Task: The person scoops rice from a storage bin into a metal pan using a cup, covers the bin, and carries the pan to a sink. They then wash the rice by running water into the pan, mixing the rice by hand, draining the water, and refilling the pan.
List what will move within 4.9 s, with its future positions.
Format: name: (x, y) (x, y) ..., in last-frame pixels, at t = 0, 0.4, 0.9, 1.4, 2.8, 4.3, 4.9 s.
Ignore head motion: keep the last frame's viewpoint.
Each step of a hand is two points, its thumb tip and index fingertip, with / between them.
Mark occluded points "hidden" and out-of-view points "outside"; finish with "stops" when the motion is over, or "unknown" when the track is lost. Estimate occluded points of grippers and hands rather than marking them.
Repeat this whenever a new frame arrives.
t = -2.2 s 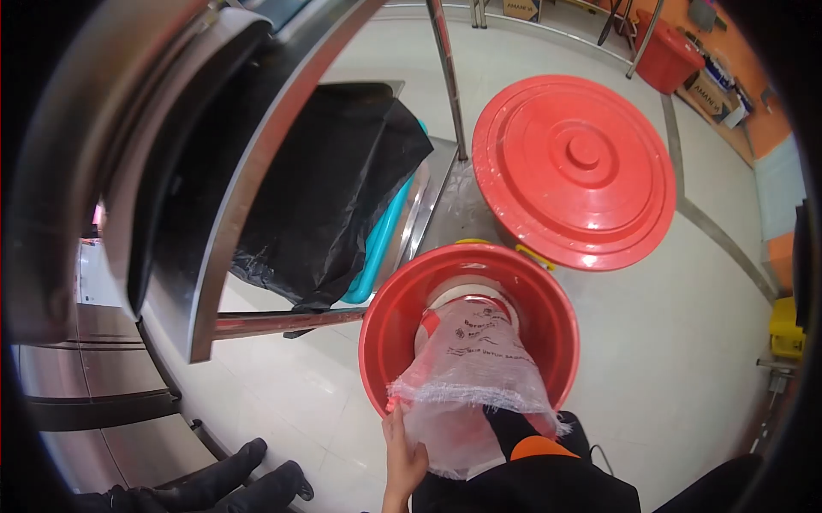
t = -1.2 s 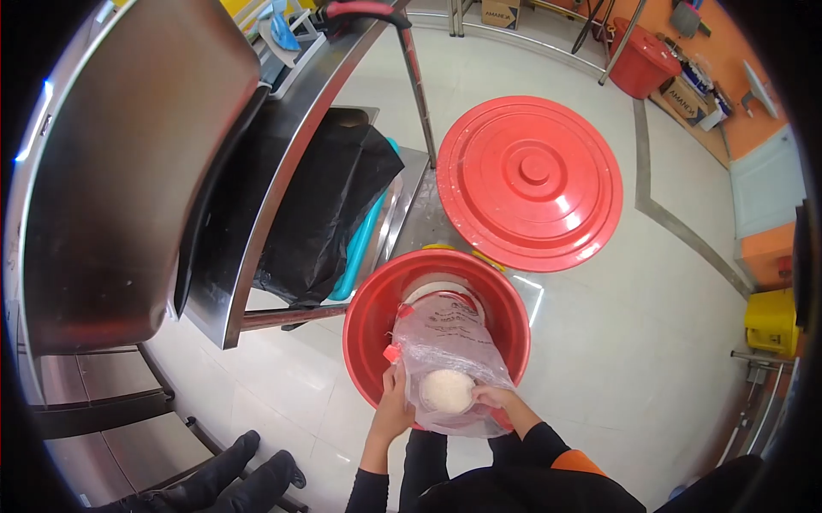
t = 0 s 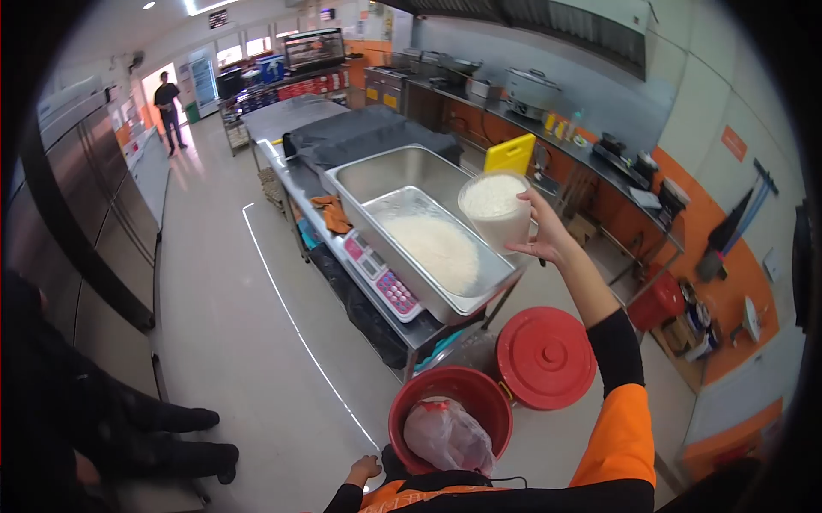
translucent plastic cup: (496, 210) (455, 217) (451, 193) (598, 311) hidden (586, 260) (468, 220)
left hand: (380, 468)/(376, 458) (365, 472)/(360, 465) (380, 464)/(376, 458) (452, 444)/(449, 443) (450, 446)/(449, 430) (373, 489)/(369, 486) (345, 461)/(345, 462)
right hand: (525, 195)/(517, 205) (446, 210)/(478, 190) (456, 225)/(458, 167) (621, 326)/(600, 317) (421, 462)/(423, 455) (631, 265)/(588, 265) (465, 205)/(493, 193)

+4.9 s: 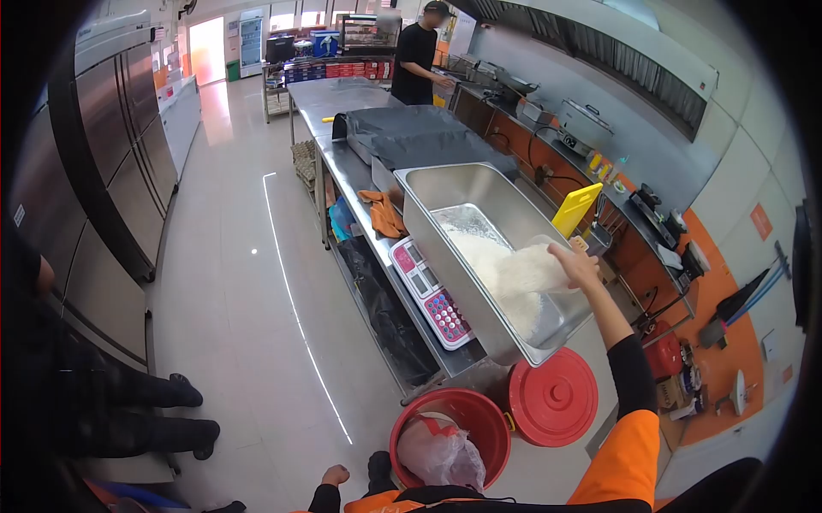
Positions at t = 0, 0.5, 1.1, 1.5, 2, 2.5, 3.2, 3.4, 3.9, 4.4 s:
translucent plastic cup: (545, 264) (537, 232) (650, 275) (579, 442) (472, 463) (453, 463) (431, 462) (437, 462) (508, 474) (642, 365)
left hand: (347, 471)/(345, 472) (344, 470)/(342, 471) (406, 483)/(399, 487) (409, 493)/(406, 491) (451, 455)/(451, 443) (455, 461)/(460, 449) (451, 449)/(456, 434) (459, 448)/(466, 432) (461, 475)/(470, 459) (331, 490)/(330, 490)
right hand: (550, 251)/(571, 242) (537, 264)/(548, 208) (671, 303)/(662, 292) (598, 456)/(585, 448) (466, 478)/(483, 456) (424, 462)/(434, 459) (443, 464)/(439, 468) (449, 470)/(445, 470) (524, 483)/(522, 468) (677, 371)/(646, 361)

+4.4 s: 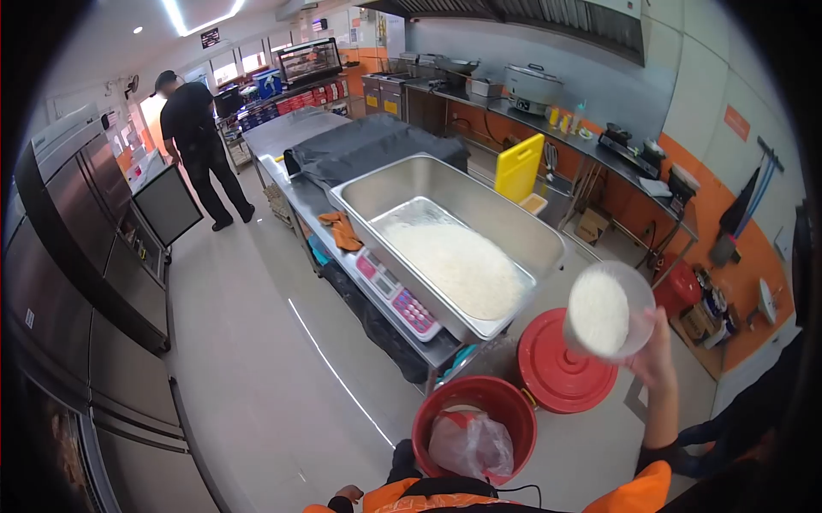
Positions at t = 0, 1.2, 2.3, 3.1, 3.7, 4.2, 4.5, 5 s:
translucent plastic cup: (609, 310) (515, 198) (486, 191) (540, 194) (619, 349) (507, 215) (520, 217) (604, 295)
left hand: (361, 500)/(360, 500) (339, 445)/(340, 446) (336, 443)/(337, 445) (338, 448)/(337, 448) (380, 421)/(380, 422) (354, 445)/(351, 447) (343, 448)/(340, 451) (372, 432)/(370, 432)
right hand: (652, 307)/(615, 304) (542, 179)/(534, 202) (505, 172)/(514, 186) (584, 193)/(549, 203) (648, 373)/(639, 353) (491, 235)/(543, 199) (515, 227)/(567, 213) (639, 317)/(614, 299)

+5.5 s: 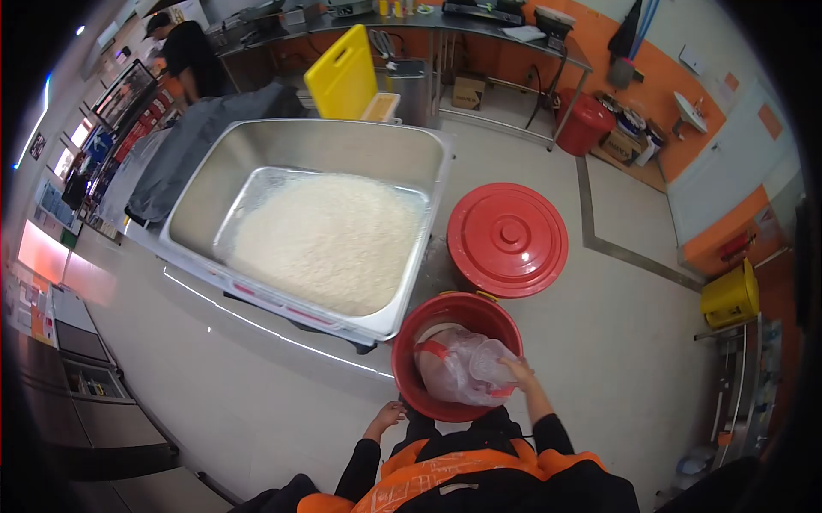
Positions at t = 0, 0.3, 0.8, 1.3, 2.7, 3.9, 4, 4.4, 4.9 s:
round red bin lid: (509, 237) (509, 237) (510, 233) (511, 234) (459, 354) (435, 343) stops
large steel pan: (312, 224) (312, 224) (312, 224) (312, 224) (312, 224) (306, 209) (308, 209) (315, 211) (315, 206)
left hand: (404, 406)/(401, 402) (457, 373)/(428, 378) (482, 376)/(467, 374) (475, 313)/(469, 310) (476, 416)/(475, 418) (190, 225)/(165, 216) (192, 230)/(165, 220) (198, 192)/(190, 193) (198, 165)/(205, 173)
right hand: (498, 362)/(516, 358) (479, 373)/(491, 361) (552, 264)/(555, 274) (554, 269)/(559, 271) (521, 349)/(517, 341) (399, 256)/(405, 273) (400, 265)/(401, 275) (400, 246)/(408, 243) (413, 202)/(419, 198)

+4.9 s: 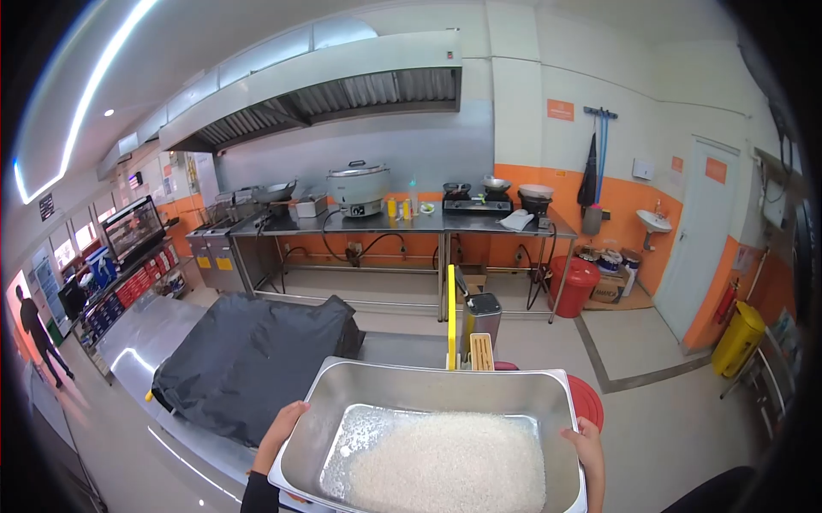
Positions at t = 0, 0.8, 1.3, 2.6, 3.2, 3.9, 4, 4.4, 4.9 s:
large steel pan: (434, 442) outside hidden hidden hidden hidden hidden hidden hidden
left hand: (305, 404)/(312, 412) outside (734, 474)/(731, 479) unknown

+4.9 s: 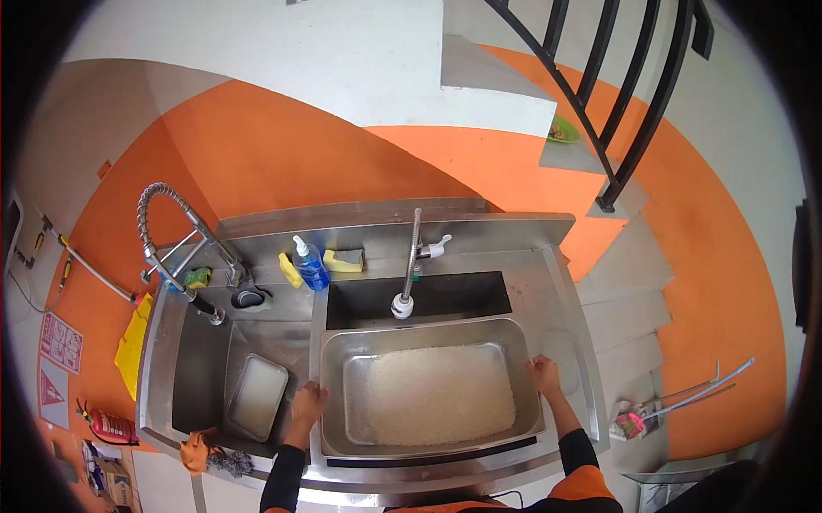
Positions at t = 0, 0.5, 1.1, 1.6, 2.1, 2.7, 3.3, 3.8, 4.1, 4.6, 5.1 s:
flexible faucet spout with white nozzle: (407, 282) (407, 282) (416, 301) (417, 304) (425, 297) stops
left hand: (325, 390)/(316, 392) (376, 328)/(361, 307) (415, 351)/(403, 319) (409, 363)/(405, 357) (390, 396)/(387, 387) (577, 477)/(571, 471) (512, 493)/(513, 488) (419, 399)/(415, 383) (387, 407)/(376, 405) (428, 385)/(423, 381) (375, 414)/(365, 412)
right hand: (527, 364)/(535, 370) (488, 290)/(498, 297) (444, 265)/(446, 258) (413, 330)/(427, 312) (420, 321)/(434, 309) (503, 359)/(505, 360) (465, 393)/(467, 397) (430, 379)/(428, 364) (457, 392)/(467, 389) (432, 374)/(435, 363) (477, 396)/(486, 399)

